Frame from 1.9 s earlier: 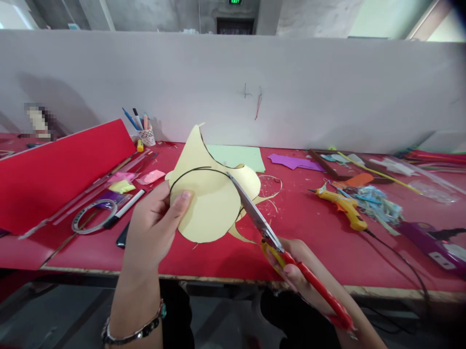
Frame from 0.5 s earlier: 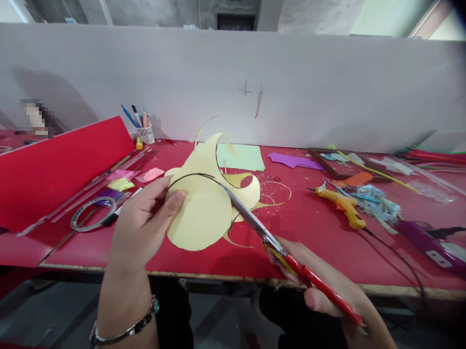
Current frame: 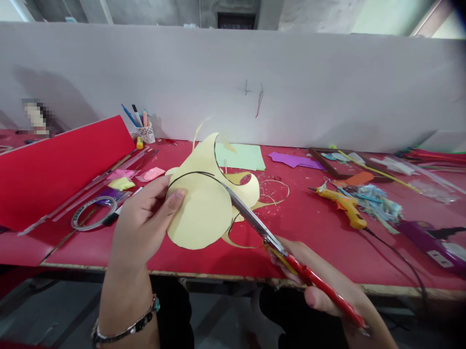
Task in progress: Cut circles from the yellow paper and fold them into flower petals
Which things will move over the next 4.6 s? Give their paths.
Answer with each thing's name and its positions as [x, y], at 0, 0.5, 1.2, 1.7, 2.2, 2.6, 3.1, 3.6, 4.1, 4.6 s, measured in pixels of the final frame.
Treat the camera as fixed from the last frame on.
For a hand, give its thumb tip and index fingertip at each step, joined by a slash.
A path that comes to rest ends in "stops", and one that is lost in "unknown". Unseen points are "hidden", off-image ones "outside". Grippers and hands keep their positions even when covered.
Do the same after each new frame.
red and yellow scissors: [274, 245] [272, 243] [272, 237] [270, 238] [268, 241] [266, 244] [267, 243] [267, 241] [266, 239] [263, 237]
yellow paper circle: [199, 210] [200, 213] [208, 196] [205, 185] [201, 189] [202, 189] [199, 188] [201, 191] [204, 192] [201, 190]
yellow paper scraps: [206, 159] [208, 159] [217, 151] [227, 141] [233, 147] [233, 146] [234, 150] [243, 156] [245, 157] [240, 158]
left hand: [182, 192]/[179, 200] [188, 195]/[186, 197] [174, 180]/[192, 175] [206, 188]/[212, 194] [204, 190]/[204, 202] [207, 189]/[208, 201] [194, 187]/[196, 202] [197, 188]/[196, 214] [203, 187]/[202, 212] [204, 186]/[200, 206]
right hand: [315, 307]/[271, 266] [300, 286]/[277, 270] [287, 259]/[281, 266] [284, 261]/[268, 266] unknown

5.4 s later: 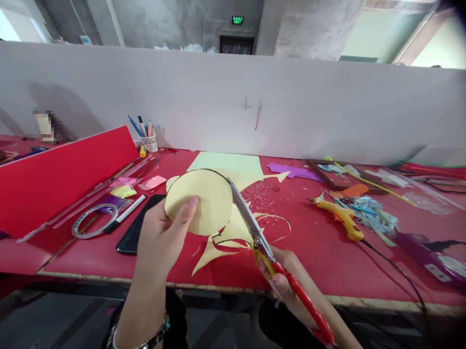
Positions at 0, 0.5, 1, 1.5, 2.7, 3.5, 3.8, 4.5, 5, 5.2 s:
yellow paper circle: [199, 202] [198, 206] [204, 211] [202, 210] [202, 210] [199, 214] [199, 213] [200, 198] [203, 203] [204, 203]
yellow paper scraps: [245, 181] [234, 224] [238, 232] [236, 233] [234, 235] [232, 238] [231, 239] [227, 237] stops
left hand: [202, 197]/[197, 200] [195, 198]/[190, 214] [203, 201]/[197, 221] [197, 200]/[196, 205] [199, 197]/[196, 204] [184, 195]/[186, 212] [185, 194]/[187, 200] [187, 194]/[189, 199] [191, 197]/[187, 209] [191, 198]/[183, 215]
right hand: [273, 277]/[267, 277] [293, 311]/[253, 247] [293, 307]/[252, 247] [291, 296]/[268, 281] [279, 285]/[269, 279] [292, 312]/[249, 254] [283, 292]/[267, 281] [279, 282]/[267, 277] [279, 285]/[263, 273] [270, 268]/[270, 275]

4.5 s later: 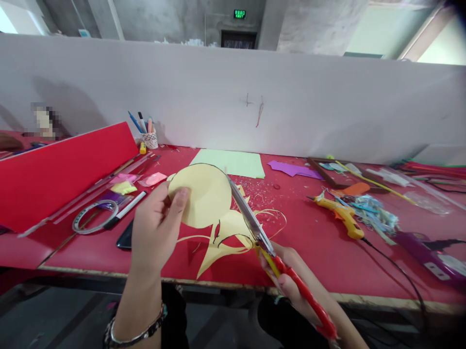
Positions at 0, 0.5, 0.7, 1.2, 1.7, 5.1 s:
red and yellow scissors: [267, 247] [265, 243] [266, 243] [268, 238] [278, 230] [274, 225]
yellow paper circle: [200, 195] [204, 200] [204, 199] [205, 195] [190, 173] [200, 203]
left hand: [188, 190]/[189, 196] [191, 193]/[188, 205] [191, 194]/[184, 212] [187, 190]/[183, 210] [180, 185]/[184, 191] [231, 184]/[259, 186]
right hand: [280, 278]/[268, 274] [280, 281]/[263, 269] [271, 265]/[270, 271] [267, 243]/[269, 266] [282, 224]/[271, 251] [227, 195]/[218, 187]

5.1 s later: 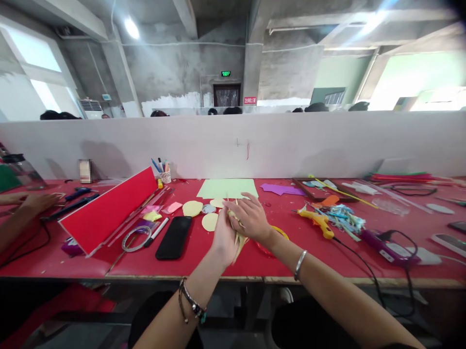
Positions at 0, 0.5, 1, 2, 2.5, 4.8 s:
yellow paper scraps: [237, 231] [230, 227] [232, 231] [194, 208] [201, 219] [218, 224]
light green paper sheet: [228, 188] [228, 188] [228, 188] [228, 188] [228, 188] [257, 184]
left hand: [232, 204]/[247, 203] [223, 210]/[233, 216] [230, 211]/[241, 214] [200, 195]/[197, 212] [212, 217]/[207, 230] [228, 221]/[229, 231]
right hand: [231, 211]/[225, 206] [225, 228]/[230, 227] [228, 230]/[227, 233] [244, 212]/[236, 198] [257, 196]/[259, 194] [272, 177]/[274, 175]

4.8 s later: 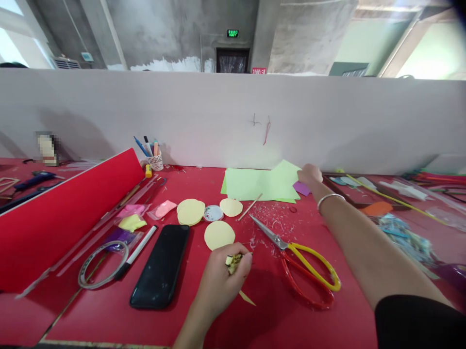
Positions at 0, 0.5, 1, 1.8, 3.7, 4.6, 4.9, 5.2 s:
yellow paper circle: [219, 236] [219, 236] [219, 236] [219, 236] [219, 236] [237, 242] [257, 268] [276, 277]
yellow paper scraps: [234, 262] [240, 265] [244, 266] [228, 280] [196, 179] stops
light green paper sheet: [277, 180] [279, 163] [277, 111] [171, 199] [183, 186] stops
left hand: [249, 253]/[250, 269] [249, 256]/[248, 267] [249, 257]/[249, 265] [239, 264]/[241, 279] [198, 219]/[188, 212] [239, 230]/[235, 223] [265, 251]/[259, 252] [272, 254]/[267, 263]
right hand: [296, 171]/[299, 168] [310, 142]/[308, 143] [292, 108]/[286, 109] [196, 209]/[189, 211] [286, 292]/[277, 290] [277, 260]/[258, 240] [278, 273]/[276, 279] [297, 256]/[275, 260]

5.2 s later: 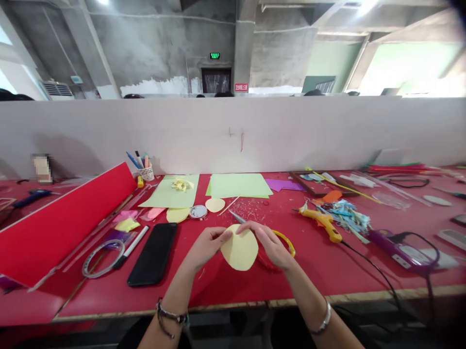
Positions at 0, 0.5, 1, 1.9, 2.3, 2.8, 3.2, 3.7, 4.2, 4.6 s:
yellow paper circle: [240, 247] [233, 259] [237, 255] [240, 249] [242, 252] [242, 248] [238, 242] [236, 240] [240, 239] [245, 257]
left hand: [235, 230]/[237, 241] [228, 240]/[226, 249] [235, 245]/[235, 256] [238, 245]/[237, 254] [237, 247]/[233, 263] [237, 244]/[236, 257] [233, 240]/[232, 252] [231, 238]/[230, 251] [239, 246]/[237, 255] [240, 250]/[237, 256]
right hand: [251, 228]/[239, 236] [243, 254]/[238, 254] [238, 240]/[243, 244] [243, 234]/[242, 242] [247, 231]/[252, 248] [240, 238]/[247, 258] [238, 239]/[242, 266] [235, 247]/[250, 275] [254, 239]/[255, 248] [257, 246]/[256, 255]

